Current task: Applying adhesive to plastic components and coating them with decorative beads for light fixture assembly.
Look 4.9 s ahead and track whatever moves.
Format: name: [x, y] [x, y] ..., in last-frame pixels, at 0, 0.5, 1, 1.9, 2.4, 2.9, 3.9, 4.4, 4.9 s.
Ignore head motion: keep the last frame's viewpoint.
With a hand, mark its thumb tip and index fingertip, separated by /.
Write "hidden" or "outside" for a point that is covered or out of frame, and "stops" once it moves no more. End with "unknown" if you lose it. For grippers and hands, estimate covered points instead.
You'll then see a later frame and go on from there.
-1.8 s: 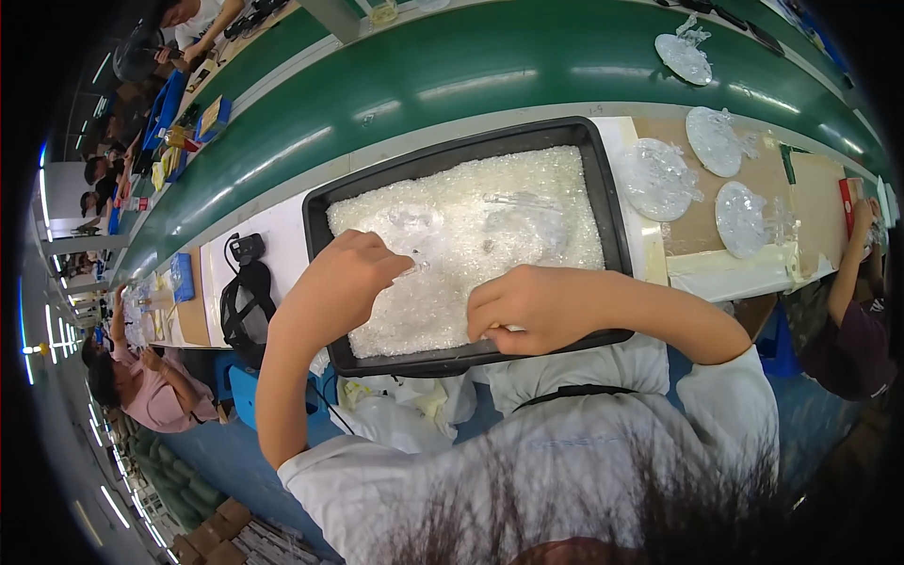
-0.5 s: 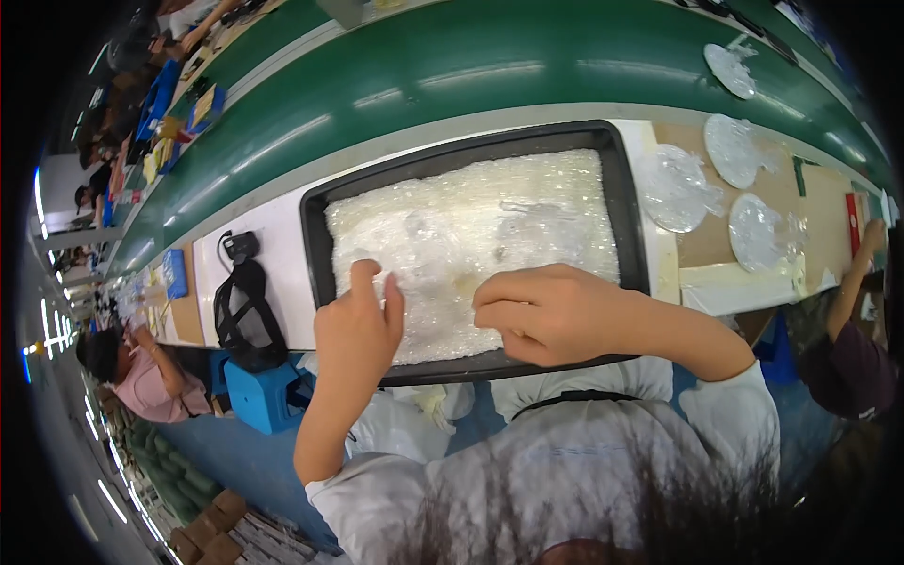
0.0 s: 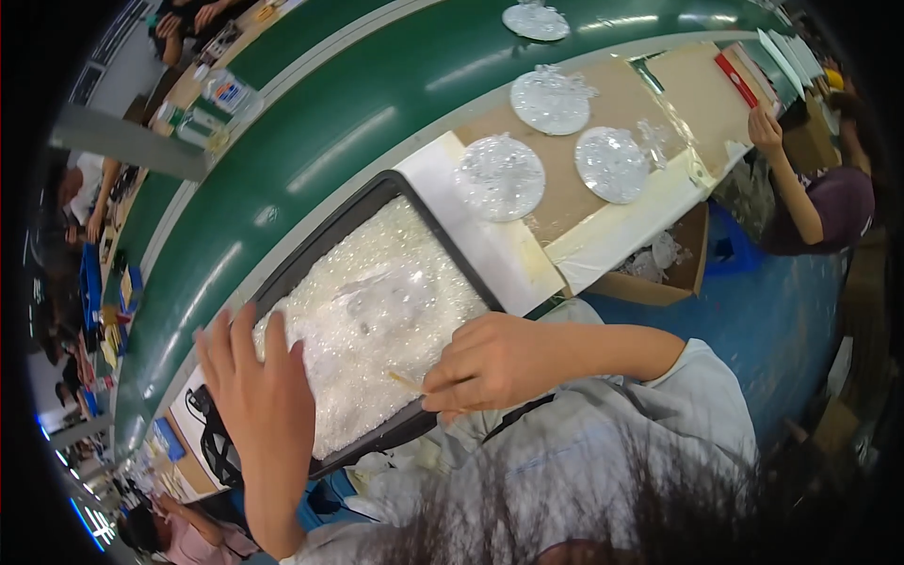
small wooden-handled brush: [410, 384] [440, 382] [459, 393] [444, 361] [436, 363] [386, 367] [399, 366] [353, 380] [364, 369]
clear plastic ornament with round base: [499, 178] [505, 179] [363, 199] [280, 324] [290, 322] [291, 325] [295, 329] stops
left hand: [291, 341]/[279, 311] [518, 181]/[489, 192] [291, 266]/[294, 253] [283, 404]/[274, 404] [292, 405]/[288, 407] [292, 407]/[283, 403] [297, 416]/[293, 413] [314, 418]/[305, 407] [314, 416]/[304, 407]
right hand: [454, 410]/[440, 404] [505, 393]/[484, 401] [518, 389]/[505, 397] [502, 359]/[481, 373] [461, 365]/[452, 352] [435, 386]/[423, 386] [459, 396]/[457, 386] [403, 422]/[388, 417] [422, 407]/[407, 409]

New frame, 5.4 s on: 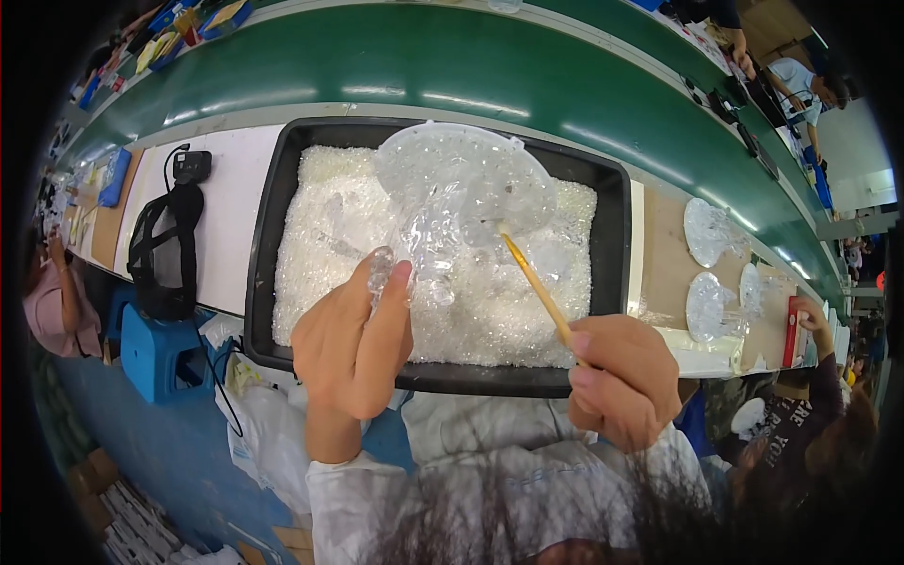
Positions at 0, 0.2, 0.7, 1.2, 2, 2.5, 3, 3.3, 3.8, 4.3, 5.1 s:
small wooden-handled brush: [545, 299] [543, 309] [542, 285] [562, 286] [599, 339] [603, 335] [624, 343] [618, 340] [531, 338] [522, 329] [534, 331]
clear plastic ornament with round base: [460, 191] [465, 193] [462, 198] [463, 200] [467, 212] [473, 219] [480, 224] [479, 225] [471, 216] stops
left hand: [377, 281]/[392, 263] [380, 281]/[396, 261] [374, 274]/[388, 262] [371, 274]/[391, 260] [403, 306]/[390, 320] [388, 319]/[409, 306] [400, 324]/[411, 312] [390, 318]/[408, 307] [397, 318]/[410, 298] [399, 319]/[412, 300] [391, 308]/[403, 298]
right hand: [577, 374]/[595, 375] [582, 383]/[598, 386] [577, 361]/[589, 367] [585, 367]/[600, 378] [635, 418]/[660, 416] [649, 429]/[663, 424] [651, 434]/[678, 425] [653, 423]/[671, 419] [551, 415]/[539, 450] [526, 423]/[517, 442] [537, 424]/[532, 435]

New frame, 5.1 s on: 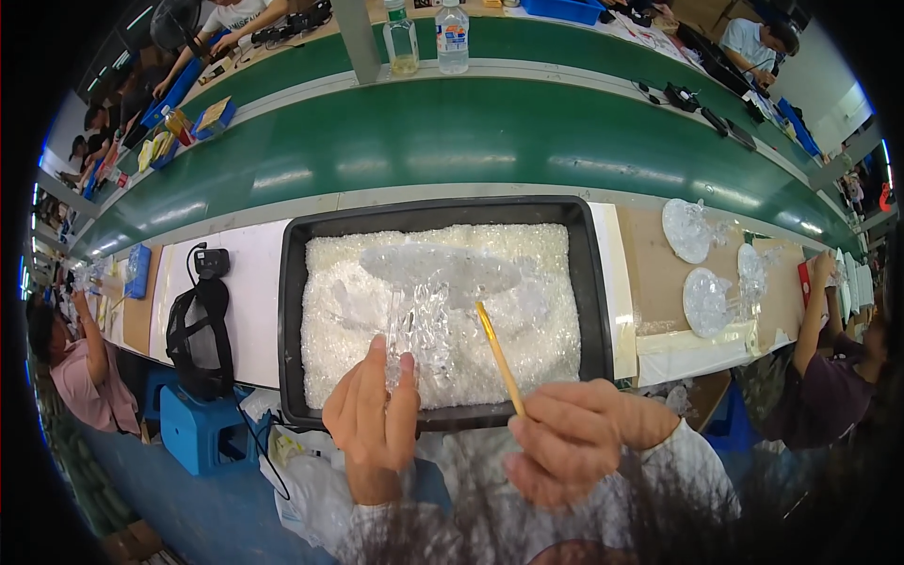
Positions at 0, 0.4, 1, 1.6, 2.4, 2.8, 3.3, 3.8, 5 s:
small wooden-handled brush: [503, 367] [505, 369] [491, 329] [488, 330] [492, 333] [492, 338] [482, 347] [634, 190] [631, 182]
clear plastic ornament with round base: [435, 280] [423, 267] [427, 242] [432, 255] [431, 256] [431, 260] [432, 257] [377, 270] [395, 250]
left hand: [389, 368]/[396, 359] [339, 334]/[349, 323] [354, 318]/[375, 310] [361, 324]/[380, 322] [354, 325]/[374, 317] [354, 329]/[370, 321] [355, 326]/[370, 321] [361, 368]/[354, 385] [351, 329]/[348, 326]
right hand: [522, 445]/[515, 454] [548, 444]/[551, 452] [535, 404]/[534, 398] [532, 407]/[533, 403] [520, 413]/[532, 406] [524, 411]/[533, 408] [531, 419]/[537, 408] [667, 345]/[642, 291] [604, 266]/[598, 259]

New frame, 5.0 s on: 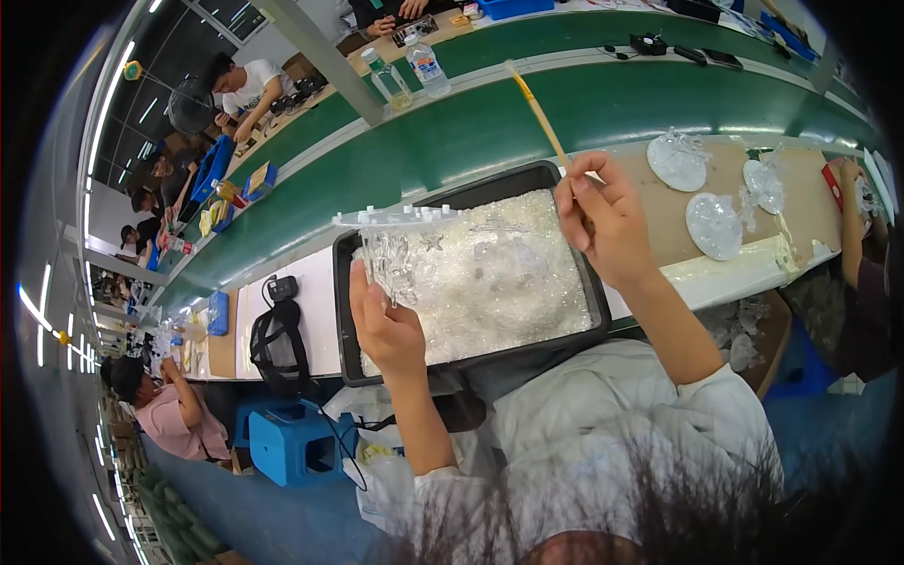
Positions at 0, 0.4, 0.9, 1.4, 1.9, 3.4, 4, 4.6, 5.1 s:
small wooden-handled brush: [547, 130] [539, 135] [564, 130] [509, 154] [504, 286] [471, 196] [483, 256] [480, 210] [515, 121]
clear plastic ornament with round base: [400, 230] [419, 245] [427, 251] [436, 253] [434, 249] [425, 262] [429, 265] [436, 273] [424, 253]
left hand: [383, 293]/[373, 283] [400, 298]/[393, 297] [400, 296]/[399, 309] [400, 297]/[405, 309] [406, 300]/[406, 308] [421, 318]/[411, 289] [421, 317]/[398, 278] [421, 329]/[392, 282] [431, 304]/[423, 306]
right hand: [551, 201]/[543, 197] [555, 203]/[547, 191] [537, 240]/[534, 237] [552, 259]/[544, 261] [583, 296]/[541, 329] [612, 234]/[603, 283] [580, 219]/[589, 265] [568, 139]/[584, 210] [558, 161]/[558, 226]

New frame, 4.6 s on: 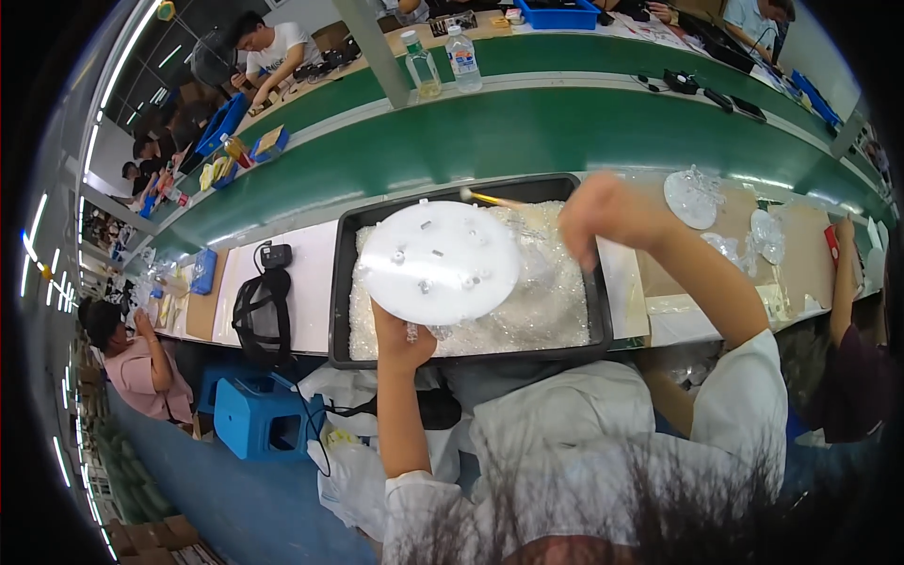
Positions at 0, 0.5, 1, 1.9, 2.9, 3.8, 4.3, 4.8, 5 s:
small wooden-handled brush: [511, 205] [566, 125] [479, 182] [584, 71] [508, 126] [603, 192] [606, 195] [603, 206] [600, 216]
clear plastic ornament with round base: [441, 263] [438, 239] [439, 220] [407, 232] [407, 214] [528, 271] [534, 277] [533, 283] [529, 285]
left hand: [416, 318]/[394, 264] [433, 293]/[427, 293] [437, 282]/[441, 281] [389, 273]/[378, 220] [358, 230]/[390, 173] [482, 216]/[500, 210] [492, 220]/[503, 224] [484, 238]/[496, 241] [478, 240]/[493, 237]
right hand: [612, 153]/[612, 224] [601, 172]/[587, 234] [563, 238]/[550, 292] [599, 159]/[615, 214] [574, 171]/[587, 212] [576, 265]/[595, 247] [576, 265]/[603, 255] stops

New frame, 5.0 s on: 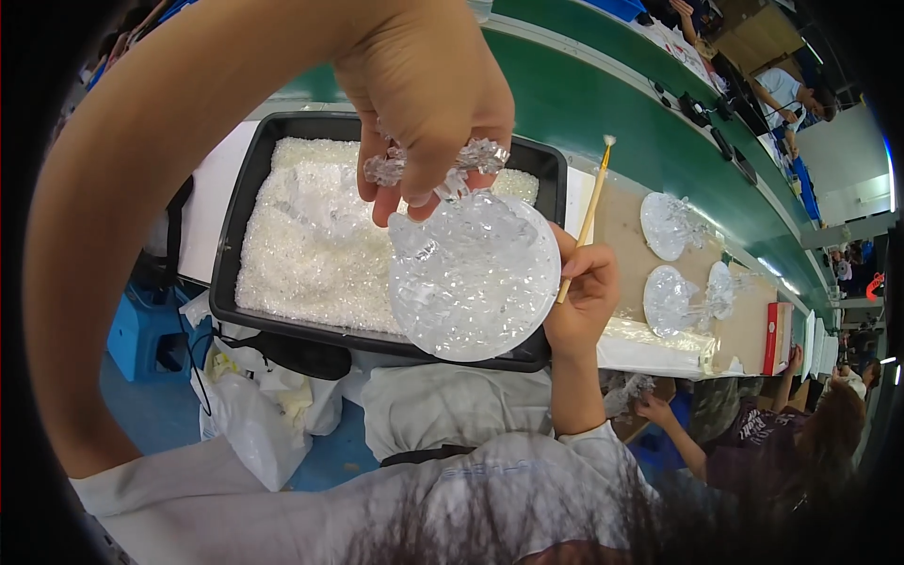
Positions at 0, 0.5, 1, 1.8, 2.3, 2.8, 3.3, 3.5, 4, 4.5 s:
small wooden-handled brush: [588, 218] [605, 253] [615, 314] [631, 364] [660, 321] [589, 158] [657, 177] [622, 171] [649, 149] hidden
clear plastic ornament with round base: [473, 271] [488, 145] [536, 71] [619, 110] stops
clear plastic ornament with round base: [664, 226] [664, 226] [664, 226] [666, 236] [618, 153] [368, 159] [363, 158] [372, 154] [364, 136] [366, 160]
left hand: [433, 205]/[451, 201] [454, 82]/[467, 82] [509, 42]/[520, 42] [674, 218]/[689, 227] [586, 178]/[595, 138] [359, 235]/[315, 226] [314, 205]/[306, 210] [311, 193]/[309, 198] [289, 162]/[306, 169] [294, 166]/[316, 174]
right hand: [540, 271]/[571, 266] [589, 337]/[593, 313] [618, 370]/[608, 356] [624, 402]/[619, 393] [648, 383]/[632, 368] [568, 259]/[577, 231] [556, 275]/[547, 284] [566, 259]/[554, 262] [559, 258]/[547, 280] [563, 245]/[563, 251]

